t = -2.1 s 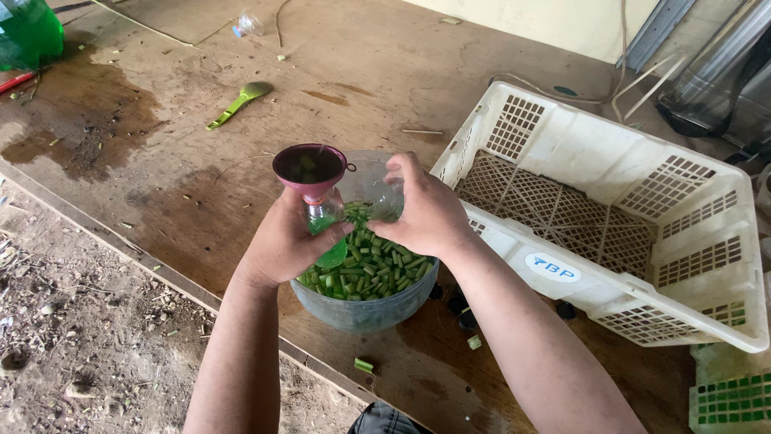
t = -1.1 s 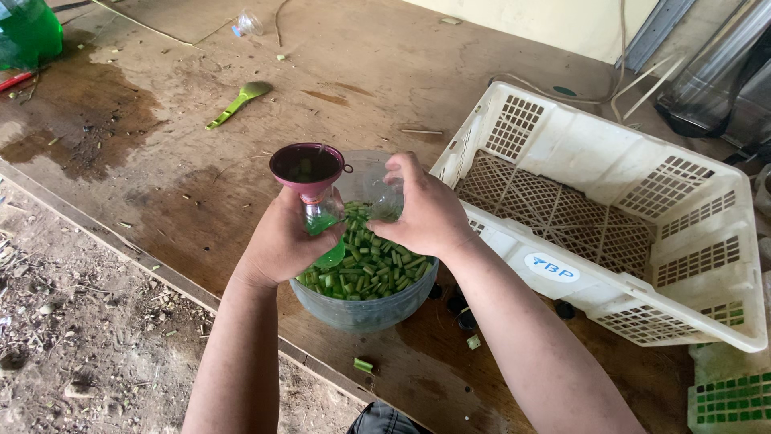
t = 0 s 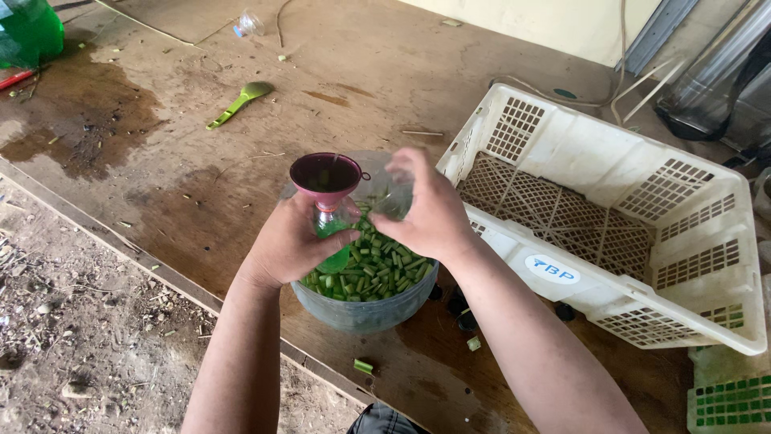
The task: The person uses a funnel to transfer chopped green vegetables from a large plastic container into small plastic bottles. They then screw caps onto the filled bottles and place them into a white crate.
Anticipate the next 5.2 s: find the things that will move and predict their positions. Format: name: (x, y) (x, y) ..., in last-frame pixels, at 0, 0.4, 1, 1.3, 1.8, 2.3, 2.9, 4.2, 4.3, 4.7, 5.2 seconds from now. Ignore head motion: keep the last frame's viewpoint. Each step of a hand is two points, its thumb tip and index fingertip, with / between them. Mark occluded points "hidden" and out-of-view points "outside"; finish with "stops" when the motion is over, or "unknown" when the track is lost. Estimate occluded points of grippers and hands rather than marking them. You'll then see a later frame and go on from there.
maroon plastic funnel: (325, 177) (340, 185) (343, 189) (344, 190) (344, 192) (335, 189) (324, 184) (331, 178) (331, 173) (327, 163) (322, 160)
clear plastic cup: (393, 193) (406, 136) (411, 120) (406, 115) (395, 106) (404, 139) (381, 212) (372, 266) stops
left hand: (357, 236)/(349, 196) (361, 245)/(355, 209) (361, 245)/(359, 211) (362, 246)/(358, 213) (363, 251)/(361, 214) (360, 243)/(356, 212) (357, 241)/(351, 206) (361, 243)/(352, 184) (360, 242)/(349, 182) (362, 245)/(348, 191) (361, 245)/(348, 188)
right hand: (372, 218)/(397, 155) (388, 162)/(412, 99) (377, 144)/(359, 126) (376, 138)/(352, 129) (356, 147)/(336, 138) (379, 169)/(408, 89) (376, 246)/(385, 181) (329, 202)/(333, 128) (329, 198)/(338, 124) (325, 187)/(337, 122) (323, 185)/(335, 127)

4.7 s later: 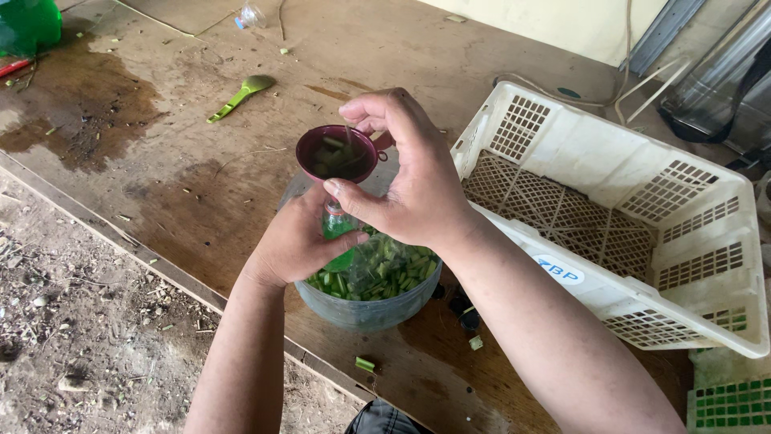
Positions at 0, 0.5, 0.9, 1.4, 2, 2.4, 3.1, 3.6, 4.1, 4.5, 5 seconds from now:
small plastic bottle of green liquid: (339, 237) (337, 237) (337, 237) (336, 236) (334, 227) (329, 220) (329, 213) (327, 208) (334, 218) (336, 222) (333, 224)
maroon plastic funnel: (336, 157) (331, 154) (334, 155) (333, 160) (332, 174) (336, 178) (337, 170) (323, 164) (335, 175) stops
clear plastic cup: (376, 264) (376, 264) (376, 264) (376, 264) (376, 264) (372, 258) (367, 264) (392, 217) (385, 124) (388, 123) (384, 115)
left hand: (366, 241)/(353, 186) (365, 241)/(353, 183) (364, 240)/(354, 186) (362, 238)/(352, 178) (360, 225)/(349, 184) (355, 224)/(347, 182) (352, 212)/(339, 170) (353, 206)/(341, 166) (363, 220)/(357, 169) (362, 225)/(353, 173) (362, 225)/(354, 183)
right hand: (333, 181)/(348, 114) (332, 179)/(346, 120) (333, 180)/(345, 123) (330, 188)/(340, 131) (394, 216)/(377, 192) (392, 257)/(367, 231) (384, 270)/(364, 262) (406, 243)/(380, 206) (402, 151)/(380, 105) (407, 157)/(371, 112) (404, 148)/(365, 108)

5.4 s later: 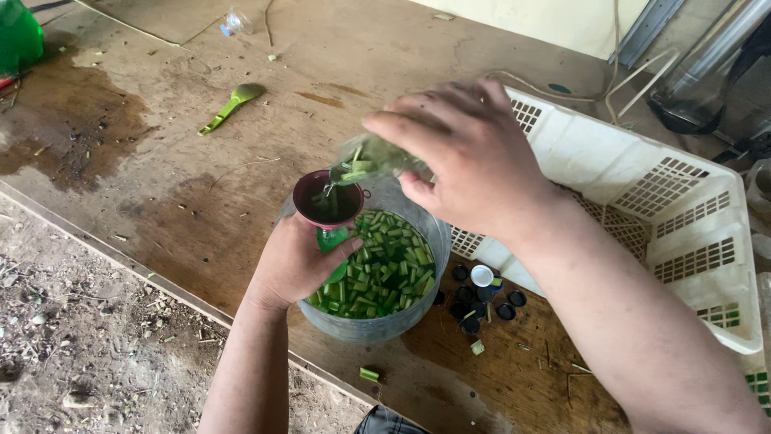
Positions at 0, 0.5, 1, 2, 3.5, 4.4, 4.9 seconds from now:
clear plastic cup: (379, 159) (390, 212) (379, 227) (378, 231) (390, 152) (396, 181) (386, 266)
left hand: (359, 245)/(351, 203) (356, 243)/(344, 212) (356, 243)/(343, 214) (353, 245)/(344, 222) (357, 247)/(350, 216) (354, 248)/(349, 218) (354, 247)/(347, 224)
right hand: (397, 172)/(373, 127) (386, 223)/(403, 185) (373, 260)/(395, 206) (383, 264)/(397, 215) (374, 168)/(352, 168) (395, 196)/(389, 151) (390, 283)/(378, 230)

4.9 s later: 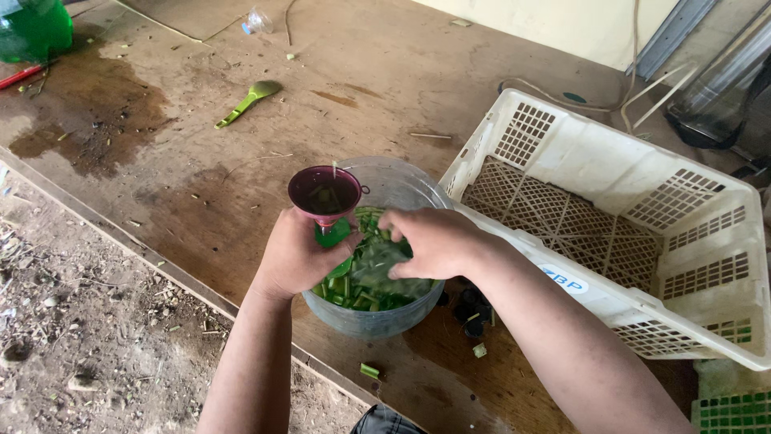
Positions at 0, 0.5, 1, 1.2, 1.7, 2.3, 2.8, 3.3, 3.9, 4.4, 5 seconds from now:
small plastic bottle of green liquid: (334, 241) (331, 240) (333, 240) (336, 240) (342, 238) (345, 226) (582, 315) (627, 396) (599, 389) stops
maroon plastic funnel: (324, 193) (330, 192) (390, 164) (402, 175) (416, 236) stops
left hand: (357, 239)/(351, 217) (354, 244)/(357, 200) (358, 236)/(344, 209) (359, 234)/(343, 206) (353, 228)/(339, 199) (335, 208)/(315, 188) (486, 296)/(480, 265) (591, 406)/(592, 376) (514, 330)/(528, 307) (436, 275)/(427, 265) (434, 280)/(426, 261)
right hand: (391, 279)/(382, 227) (320, 223)/(329, 147) (374, 193)/(395, 133) (391, 207)/(406, 156) (414, 219)/(426, 169) (588, 295)/(608, 273) (578, 344)/(592, 321) (540, 406)/(558, 360) (529, 399)/(554, 360) (535, 410)/(563, 361) (560, 403)/(586, 348)

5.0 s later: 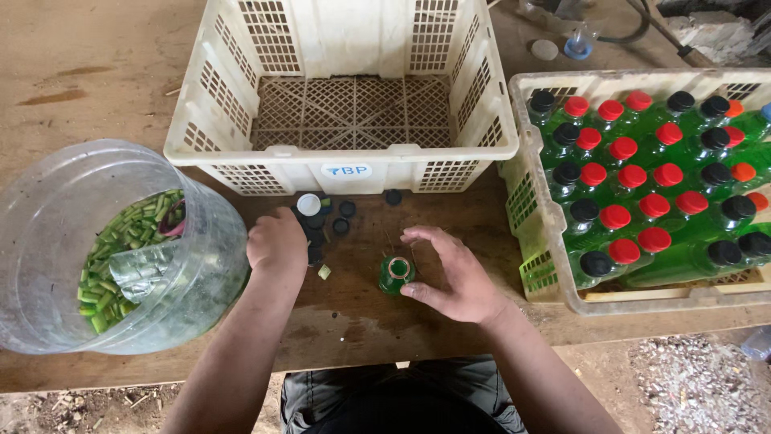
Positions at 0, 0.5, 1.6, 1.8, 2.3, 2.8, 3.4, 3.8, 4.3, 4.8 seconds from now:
small plastic bottle of green liquid: (396, 274) (396, 274) (396, 274) (396, 274) (396, 274) (396, 274) (404, 278) (411, 291) (431, 298) (543, 279)
orange bottle cap: hidden hidden (416, 242) (411, 254) (400, 269) (402, 271) (409, 274) (420, 285) (436, 286) (505, 282)
left hand: (291, 234)/(276, 220) (286, 239)/(276, 211) (235, 227)/(323, 164) (286, 208)/(336, 181) (312, 203)/(332, 219) (314, 224)/(335, 228) (425, 288)/(413, 263) (432, 292)/(421, 279) (457, 305)/(443, 281) (523, 303)/(502, 263)
right hand: (403, 294)/(406, 231) (407, 279)/(412, 221) (413, 259)/(416, 232) (408, 270)/(414, 245) (400, 284)/(397, 261) (404, 288)/(405, 275) (400, 286)/(410, 267) (394, 289)/(431, 286) (411, 286)/(451, 295) (485, 303)/(524, 268)

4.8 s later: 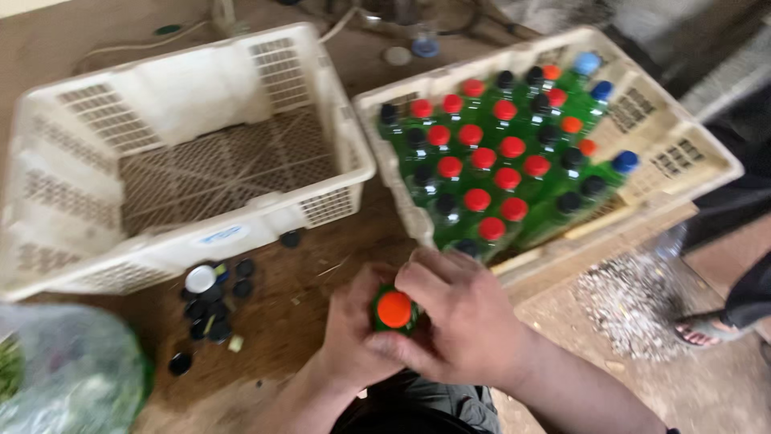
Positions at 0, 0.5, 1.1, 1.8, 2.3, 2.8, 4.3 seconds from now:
small plastic bottle of green liquid: (395, 313) (756, 110) outside (600, 114) (586, 112) hidden hidden
orange bottle cap: (394, 309) (639, 148) (695, 62) (591, 142) (643, 157) hidden hidden
white plastic crate with TBP label: (193, 163) (193, 163) (193, 163) (193, 163) (193, 163) (220, 139) (190, 157)
empty clear plastic bottle: hidden hidden hidden (200, 194) (200, 194) (200, 194) (184, 105)
left hand: (430, 317)/(403, 284) (562, 230)/(557, 133) (589, 167)/(608, 88) (581, 190)/(598, 133) (535, 209)/(543, 143) (299, 224)/(297, 217) (289, 234)/(254, 202)
right hand: (376, 336)/(408, 291) (601, 174)/(627, 133) (665, 87)/(689, 54) (588, 157)/(589, 144) (632, 143)/(647, 114) unknown

